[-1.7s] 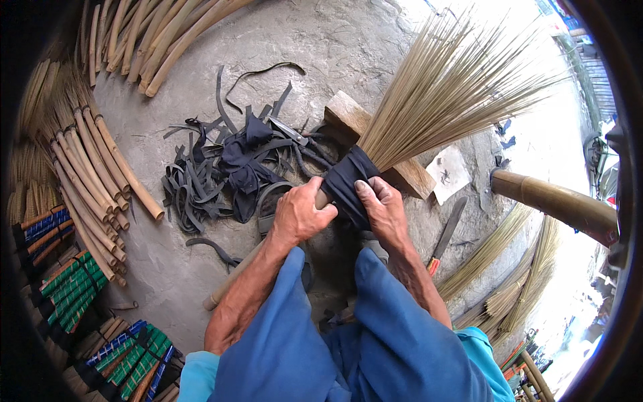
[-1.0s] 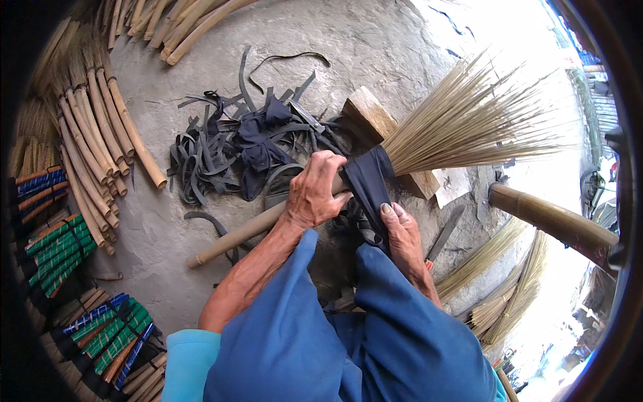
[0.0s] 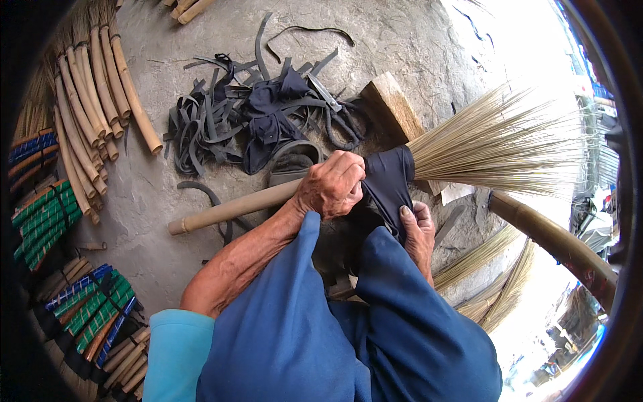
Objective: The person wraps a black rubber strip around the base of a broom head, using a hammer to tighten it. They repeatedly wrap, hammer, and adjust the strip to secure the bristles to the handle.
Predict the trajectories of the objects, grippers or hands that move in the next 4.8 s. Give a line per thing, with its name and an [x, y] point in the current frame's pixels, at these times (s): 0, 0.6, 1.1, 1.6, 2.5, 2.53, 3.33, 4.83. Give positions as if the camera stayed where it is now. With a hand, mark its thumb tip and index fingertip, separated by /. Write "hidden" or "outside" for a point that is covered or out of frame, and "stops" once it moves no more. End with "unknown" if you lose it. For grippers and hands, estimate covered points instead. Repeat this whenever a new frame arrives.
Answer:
straw broom with bamboo handle: [414, 161] [415, 160] [406, 127] [401, 139] [404, 138] [402, 137] [395, 120] [404, 133]
wide black rubber strip: [388, 181] [388, 182] [377, 147] [380, 157] [382, 162] [380, 161] [377, 139] [378, 151]
left hand: [353, 179]/[359, 175] [351, 178]/[356, 175] [351, 153]/[349, 129] [349, 174]/[338, 159] [349, 170]/[338, 160] [350, 171]/[339, 159] [362, 160]/[343, 116] [350, 169]/[347, 146]
right hand: [405, 205]/[405, 203] [401, 207]/[398, 204] [388, 152]/[383, 166] [385, 156]/[379, 173] [401, 177]/[388, 178] [398, 175]/[387, 177] [389, 151]/[385, 155] [388, 159]/[389, 169]

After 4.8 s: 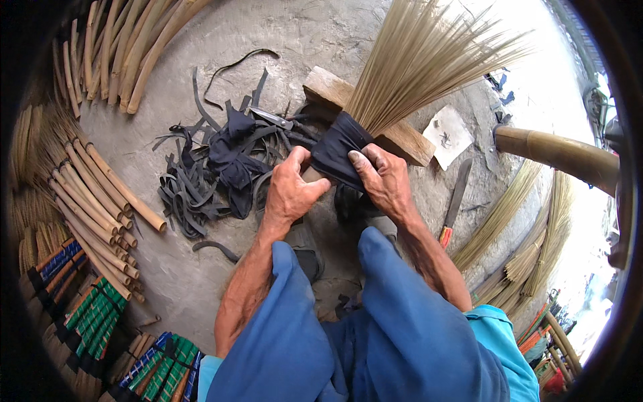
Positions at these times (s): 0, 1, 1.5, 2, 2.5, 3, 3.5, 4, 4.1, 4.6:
straw broom with bamboo handle: [362, 119] [370, 131] [373, 134] [373, 133] [367, 121] [367, 117] [360, 117] [367, 113] stops
wide black rubber strip: [341, 152] [347, 159] [346, 171] [346, 161] [341, 158] [345, 163] [340, 154] [347, 138] [348, 141] [351, 145]
left hand: [323, 180]/[312, 159] [325, 184]/[327, 172] [317, 193]/[317, 190] [323, 184]/[313, 158] [328, 177]/[310, 168] [317, 174]/[308, 164] [320, 171]/[303, 145] [336, 170]/[312, 137] [335, 167]/[311, 135] [319, 168]/[325, 159]
right hand: [353, 155]/[363, 163] [355, 173]/[365, 190] [365, 178]/[374, 189] [357, 174]/[369, 185] [347, 152]/[343, 165] [370, 153]/[366, 164] [360, 170]/[359, 183] [364, 150]/[367, 155] [363, 146]/[364, 160] [376, 155]/[371, 158]

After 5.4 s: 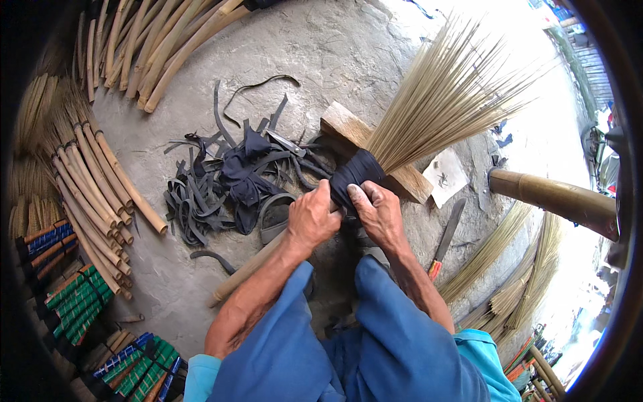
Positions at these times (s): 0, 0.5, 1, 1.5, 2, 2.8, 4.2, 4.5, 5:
straw broom with bamboo handle: [378, 157] [380, 155] [367, 140] [377, 150] [377, 146] [386, 143] stops
wide black rubber strip: [356, 178] [355, 182] [345, 168] [352, 174] [349, 181] [364, 163] [358, 169] [354, 174] [355, 168]
left hand: [340, 208]/[327, 190] [339, 205]/[327, 192] [333, 194]/[315, 180] [337, 198]/[322, 187] [327, 193]/[322, 187] [351, 192]/[336, 162] [345, 201]/[329, 188] [342, 197]/[325, 188] [341, 194]/[328, 163]
right hand: [350, 186]/[366, 202] [359, 195]/[361, 213] [354, 172]/[355, 190] [350, 177]/[353, 198] [357, 184]/[359, 194] [358, 173]/[371, 190] [351, 177]/[358, 191] [360, 175]/[357, 186] [357, 183]/[362, 202]

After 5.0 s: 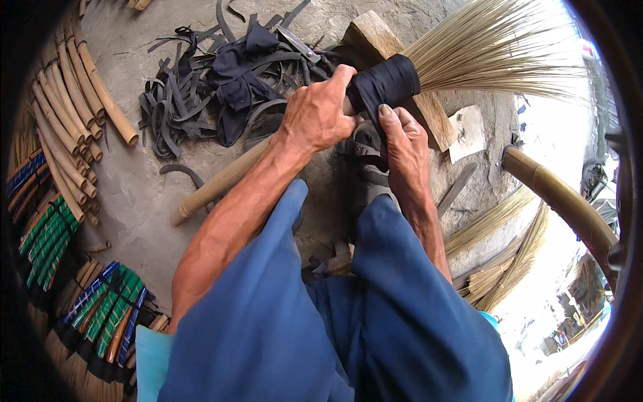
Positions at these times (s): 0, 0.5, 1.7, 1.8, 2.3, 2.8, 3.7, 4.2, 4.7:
straw broom with bamboo handle: [418, 70] [425, 73] [418, 70] [416, 70] [417, 74] [409, 58] [413, 64] [408, 56] [404, 53]
wide black rubber strip: [384, 85] [390, 89] [385, 86] [385, 86] [387, 89] [383, 73] [387, 79] [380, 71] [376, 67]
left hand: [355, 115]/[346, 75] [363, 120]/[348, 97] [355, 113]/[335, 99] [357, 112]/[334, 99] [349, 114]/[337, 95] [360, 106]/[344, 83] [357, 66]/[346, 80] [346, 48]/[337, 62] [340, 47]/[335, 57]
right hand: [382, 103]/[381, 128] [388, 103]/[392, 127] [384, 86]/[380, 100] [387, 86]/[384, 104] [386, 104]/[381, 120] [375, 89]/[383, 112] [373, 96]/[382, 113] [376, 88]/[369, 106] [366, 84]/[371, 109]

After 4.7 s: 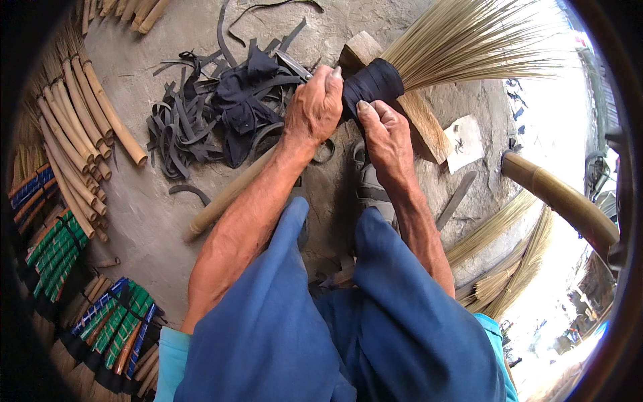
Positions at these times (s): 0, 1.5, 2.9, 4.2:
wide black rubber strip: [371, 86] [374, 91] [375, 92] [383, 91]
left hand: [336, 70]/[332, 78] [365, 111]/[342, 83] [368, 111]/[344, 83] [378, 114]/[357, 80]
right hand: [362, 105]/[368, 128] [405, 165]/[408, 170] [457, 156]/[459, 152] [390, 114]/[406, 99]

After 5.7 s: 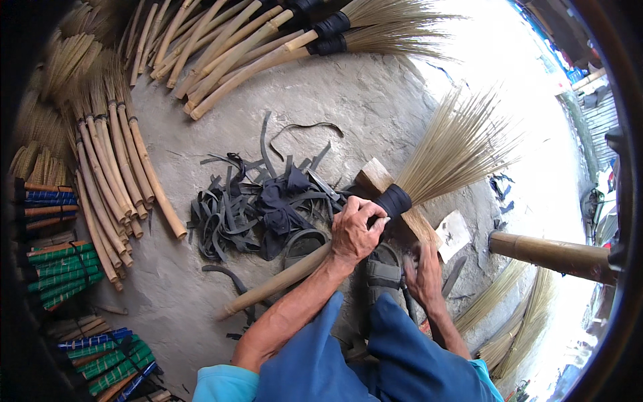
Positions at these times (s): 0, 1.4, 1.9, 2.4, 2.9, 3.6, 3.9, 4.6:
hammer with black handle: [412, 291] [410, 235] [420, 233] [400, 220] [405, 227] [429, 239] [427, 239] [406, 242]
left hand: [385, 221]/[382, 214] [385, 216]/[381, 211] [385, 219]/[375, 203] [385, 221]/[371, 199] [389, 223]/[370, 200] stops
right hand: [407, 260]/[417, 249] [412, 260]/[419, 253] [417, 260]/[426, 255] [390, 242]/[396, 230] [387, 255]/[387, 253] [412, 262]/[419, 254] [416, 264]/[422, 256] [404, 260]/[412, 257]

